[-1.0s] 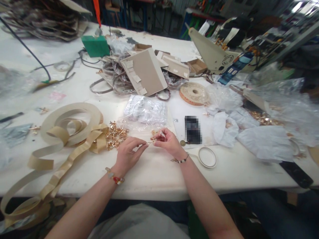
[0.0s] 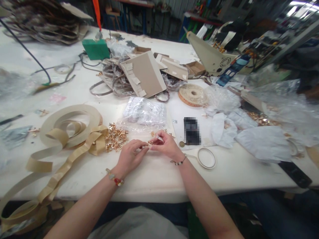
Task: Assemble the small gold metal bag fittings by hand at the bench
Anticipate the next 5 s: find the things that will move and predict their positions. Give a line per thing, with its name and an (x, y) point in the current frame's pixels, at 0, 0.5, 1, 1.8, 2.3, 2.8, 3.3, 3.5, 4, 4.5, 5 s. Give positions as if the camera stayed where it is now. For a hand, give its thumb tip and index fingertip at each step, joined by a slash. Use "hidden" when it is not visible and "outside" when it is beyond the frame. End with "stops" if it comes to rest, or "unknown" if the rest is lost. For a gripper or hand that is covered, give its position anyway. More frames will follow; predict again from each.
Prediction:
small gold metal fitting: (150, 144) (147, 139) (153, 135) stops
small wad of whitish film: (160, 139) (156, 143) (151, 146) hidden hidden hidden (154, 144) (156, 145) (155, 146) (158, 141) (160, 143)
left hand: (148, 147)/(149, 146) (146, 142)/(144, 144) (149, 150)/(149, 140) (146, 147)/(151, 145) (148, 150)/(150, 148) (151, 157)/(155, 158) (124, 145)/(123, 134) (127, 140)/(132, 131) (126, 139)/(131, 131) (150, 147)/(154, 143) (149, 149)/(151, 146)
right hand: (149, 148)/(158, 140) (151, 150)/(149, 150) (152, 148)/(145, 148) (150, 148)/(150, 151) (152, 149)/(152, 153) (151, 147)/(152, 151) (151, 148)/(151, 146) (151, 148)/(151, 146) (150, 149)/(150, 147) (153, 143)/(154, 143) (152, 146)/(156, 144)

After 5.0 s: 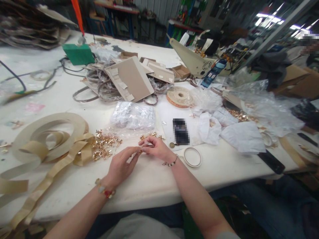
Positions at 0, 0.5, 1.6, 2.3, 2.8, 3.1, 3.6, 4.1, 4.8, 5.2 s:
left hand: (138, 153)/(140, 150) (137, 155)/(139, 150) (139, 155)/(143, 150) (138, 156)/(141, 151) (131, 149)/(135, 146) (134, 153)/(135, 140) (135, 154)/(137, 141) (135, 153)/(132, 155) (140, 153)/(139, 150) (139, 152)/(139, 152)
right hand: (140, 149)/(146, 147) (141, 151)/(150, 147) (143, 153)/(152, 145) (142, 155)/(152, 147) (144, 150)/(153, 143) (143, 150)/(152, 143) (142, 153)/(152, 145) (142, 154)/(152, 145) (142, 154)/(152, 144) (141, 156)/(150, 146)

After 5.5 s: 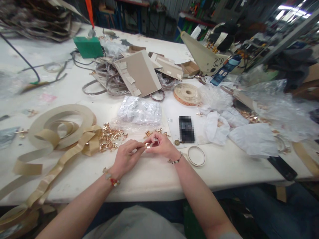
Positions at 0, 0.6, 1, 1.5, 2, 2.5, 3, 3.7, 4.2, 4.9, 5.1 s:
small gold metal fitting: (148, 145) (146, 145) (145, 145) (146, 145) (146, 145) (146, 144) (146, 144) (146, 145) (144, 142) (141, 137) (140, 137)
left hand: (144, 147)/(145, 148) (142, 146)/(145, 146) (143, 146)/(145, 145) (142, 147)/(146, 145) (142, 147)/(146, 146) (142, 147)/(145, 144) (143, 146)/(145, 145) (144, 147)/(145, 146) (142, 145)/(142, 144) (142, 139)/(142, 135) (148, 146)/(146, 138)
right hand: (145, 152)/(155, 142) (146, 148)/(155, 142) (145, 149)/(154, 142) (146, 146)/(155, 140) (145, 147)/(155, 141) (146, 145)/(155, 141) (145, 148)/(154, 141) (146, 147)/(155, 141) (150, 137)/(152, 139) (149, 141)/(143, 137) (149, 144)/(145, 128)

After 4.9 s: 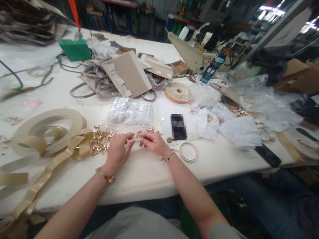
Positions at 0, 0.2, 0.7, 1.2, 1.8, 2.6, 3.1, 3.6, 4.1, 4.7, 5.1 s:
small gold metal fitting: hidden hidden hidden hidden hidden hidden (135, 147) (140, 143) stops
left hand: (134, 139)/(135, 135) (140, 145)/(138, 138) (136, 145)/(139, 144) (137, 144)/(139, 144) (132, 151)/(134, 152) (114, 144)/(114, 130) (131, 148)/(136, 137) (139, 145)/(142, 137) (136, 142)/(136, 135) (133, 140)/(134, 137) (131, 140)/(134, 139)
right hand: (141, 140)/(135, 137) (142, 143)/(137, 128) (140, 146)/(135, 133) (140, 145)/(139, 147) (139, 144)/(138, 145) (139, 146)/(140, 141) (138, 146)/(139, 140) (139, 145)/(143, 137) (140, 143)/(145, 137) stops

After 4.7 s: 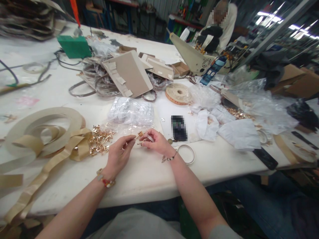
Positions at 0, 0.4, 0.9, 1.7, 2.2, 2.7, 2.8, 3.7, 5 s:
left hand: (134, 141)/(135, 138) (132, 141)/(135, 140) (137, 146)/(141, 144) (138, 146)/(141, 145) (136, 144)/(139, 142) (134, 140)/(135, 140) (133, 140)/(135, 141) (136, 143)/(135, 136) (139, 145)/(137, 140)

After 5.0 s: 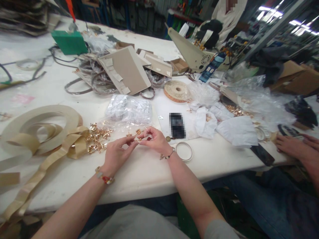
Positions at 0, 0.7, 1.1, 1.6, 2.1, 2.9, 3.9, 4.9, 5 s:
small gold metal fitting: (138, 140) (137, 140) (137, 140) (139, 138) (138, 140) (139, 142) (134, 133) (139, 132) (139, 132)
left hand: (137, 142)/(135, 137) (136, 142)/(137, 139) (136, 141)/(135, 136) (135, 141)/(134, 138) (136, 142)/(136, 139) (137, 143)/(137, 142) (133, 134)/(131, 135) (135, 140)/(136, 136) (137, 141)/(139, 135)
right hand: (139, 143)/(146, 137) (138, 143)/(145, 138) (138, 142)/(145, 138) (139, 141)/(146, 137) (139, 142)/(145, 139) (140, 142)/(142, 141) (142, 138)/(137, 135) (141, 142)/(138, 143) (142, 142)/(139, 143)

